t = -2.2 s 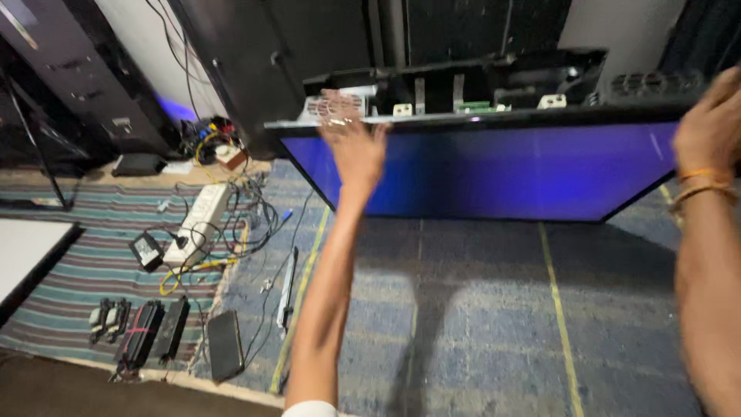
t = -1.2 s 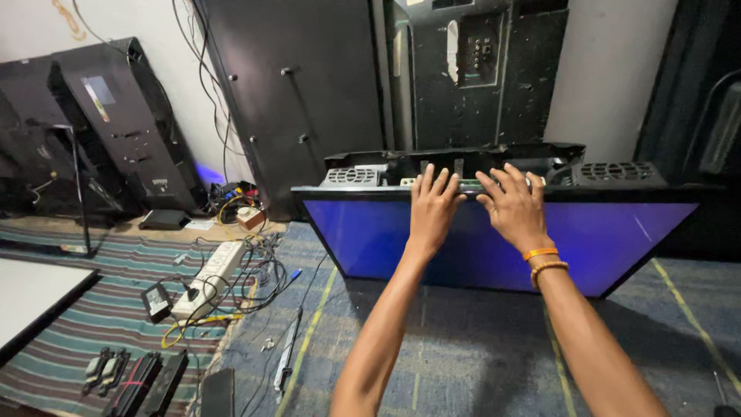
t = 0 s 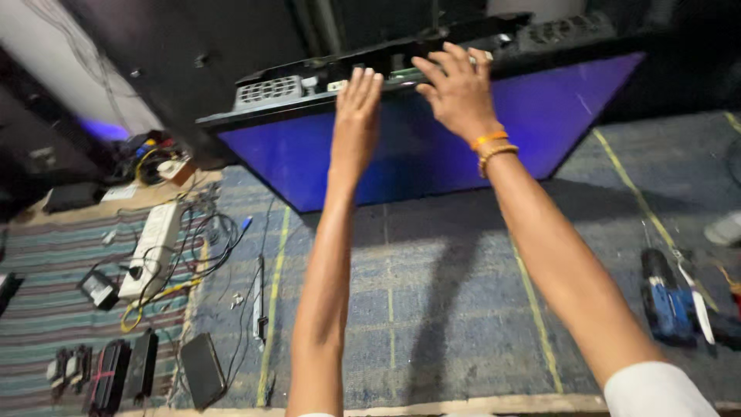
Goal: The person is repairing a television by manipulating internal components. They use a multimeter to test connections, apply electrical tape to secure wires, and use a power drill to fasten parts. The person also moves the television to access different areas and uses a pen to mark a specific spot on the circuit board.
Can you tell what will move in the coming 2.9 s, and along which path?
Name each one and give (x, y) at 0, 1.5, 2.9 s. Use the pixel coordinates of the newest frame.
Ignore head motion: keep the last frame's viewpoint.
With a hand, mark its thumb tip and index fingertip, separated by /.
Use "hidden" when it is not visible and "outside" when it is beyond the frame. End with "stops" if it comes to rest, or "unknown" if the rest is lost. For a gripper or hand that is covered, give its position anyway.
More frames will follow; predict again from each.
flat-screen television: (419, 127) (427, 123) (395, 119)
left hand: (372, 106)/(378, 75) (398, 74)/(402, 39) (360, 93)/(353, 77)
right hand: (416, 87)/(416, 58) (456, 84)/(456, 67) (396, 85)/(397, 50)

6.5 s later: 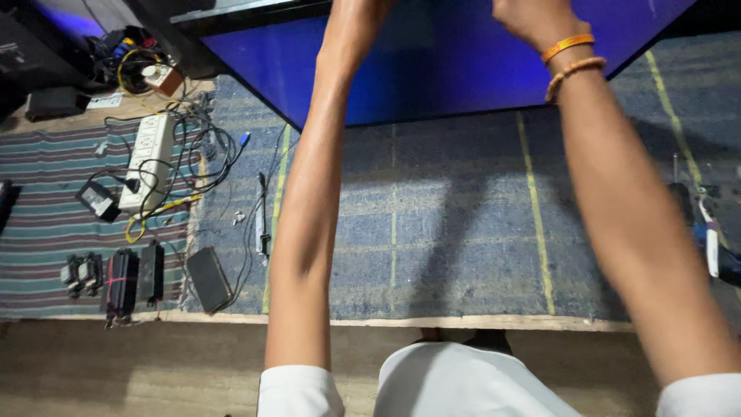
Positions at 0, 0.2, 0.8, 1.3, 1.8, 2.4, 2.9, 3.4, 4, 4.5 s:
flat-screen television: hidden (440, 55) (435, 48) (443, 51) (443, 52) (454, 48) (455, 174) (455, 197) (449, 187) (451, 186)
black power cable: (266, 185) (266, 185) (266, 185) (266, 185) (266, 185) (266, 185) (266, 185) (266, 185) (266, 185) (355, 115)

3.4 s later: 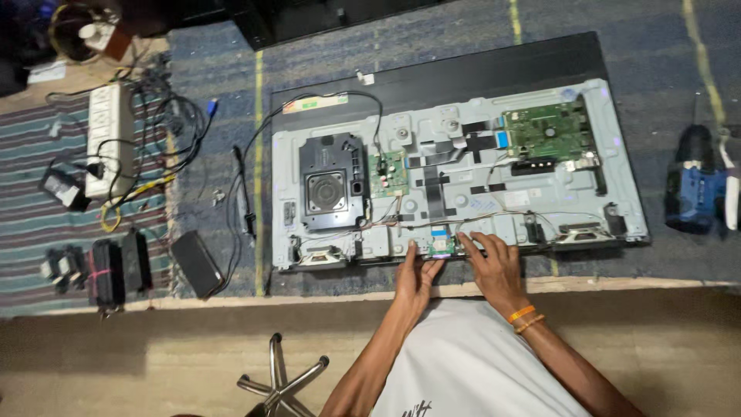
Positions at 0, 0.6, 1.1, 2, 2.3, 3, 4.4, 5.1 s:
flat-screen television: (452, 162) (444, 152) (446, 149) (438, 144) (439, 149) (440, 190) (449, 161) (450, 165)
black power cable: (342, 94) (342, 94) (340, 83) (360, 87) (373, 96) (380, 104) (375, 118) (375, 124)
left hand: (412, 243)/(424, 244) (413, 245)/(428, 250) (412, 245)/(425, 250) (408, 236)/(422, 244) (414, 238)/(425, 250) (420, 255)/(434, 268) (431, 254)/(436, 264) (433, 263)/(434, 267)
right hand: (472, 260)/(460, 234) (470, 233)/(465, 222) (372, 173)/(376, 163) (372, 130)/(374, 125) (401, 143)/(397, 138) (419, 152)/(414, 145) (384, 163)/(380, 158) (396, 172)/(382, 162)

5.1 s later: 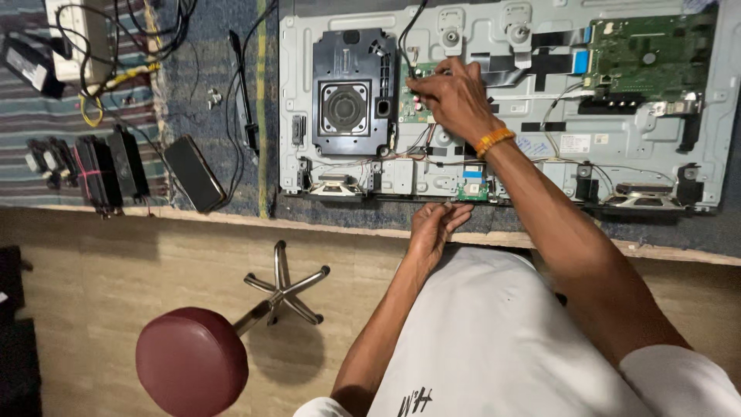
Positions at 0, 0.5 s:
right hand: (426, 95)/(410, 80) (530, 168)/(527, 157)

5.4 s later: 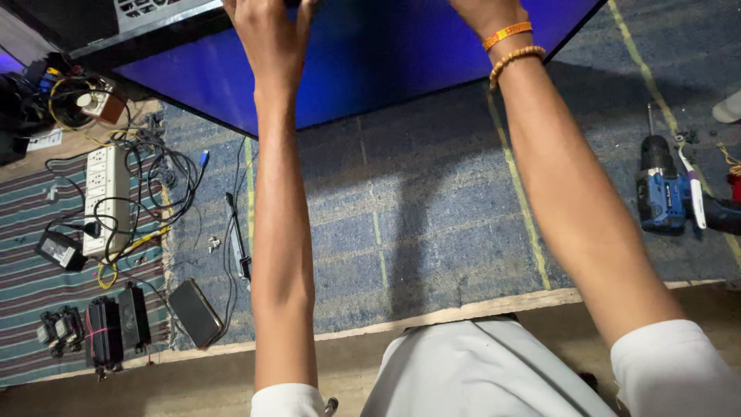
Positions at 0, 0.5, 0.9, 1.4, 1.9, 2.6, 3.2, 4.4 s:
flat-screen television: hidden hidden (396, 61) (423, 162) (437, 187) stops
black power cable: (237, 174) (237, 174) (237, 174) (237, 174) (237, 174) (309, 135) (326, 149) (324, 149)
flat ribbon cable with blue tab: hidden hidden hidden (433, 163) (433, 163) (433, 163) (433, 163) (492, 146)

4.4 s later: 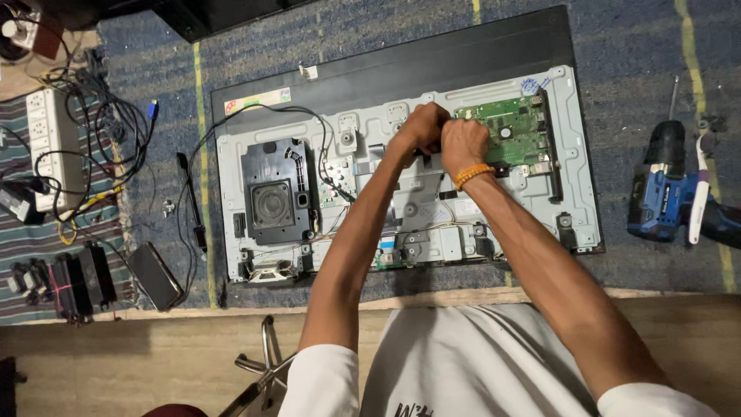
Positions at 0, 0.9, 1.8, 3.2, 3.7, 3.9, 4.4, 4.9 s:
flat ribbon cable with blue tab: (440, 144) (448, 106) (446, 97) (412, 68) (412, 65) (409, 68) stops
left hand: (448, 128)/(448, 132) (446, 133)/(450, 133) (450, 144)/(443, 147) (417, 156)/(432, 147) (424, 164)/(430, 143) stops
right hand: (454, 136)/(453, 138) (507, 177)/(509, 173) (505, 175)/(506, 172) (441, 161)/(434, 148) stops

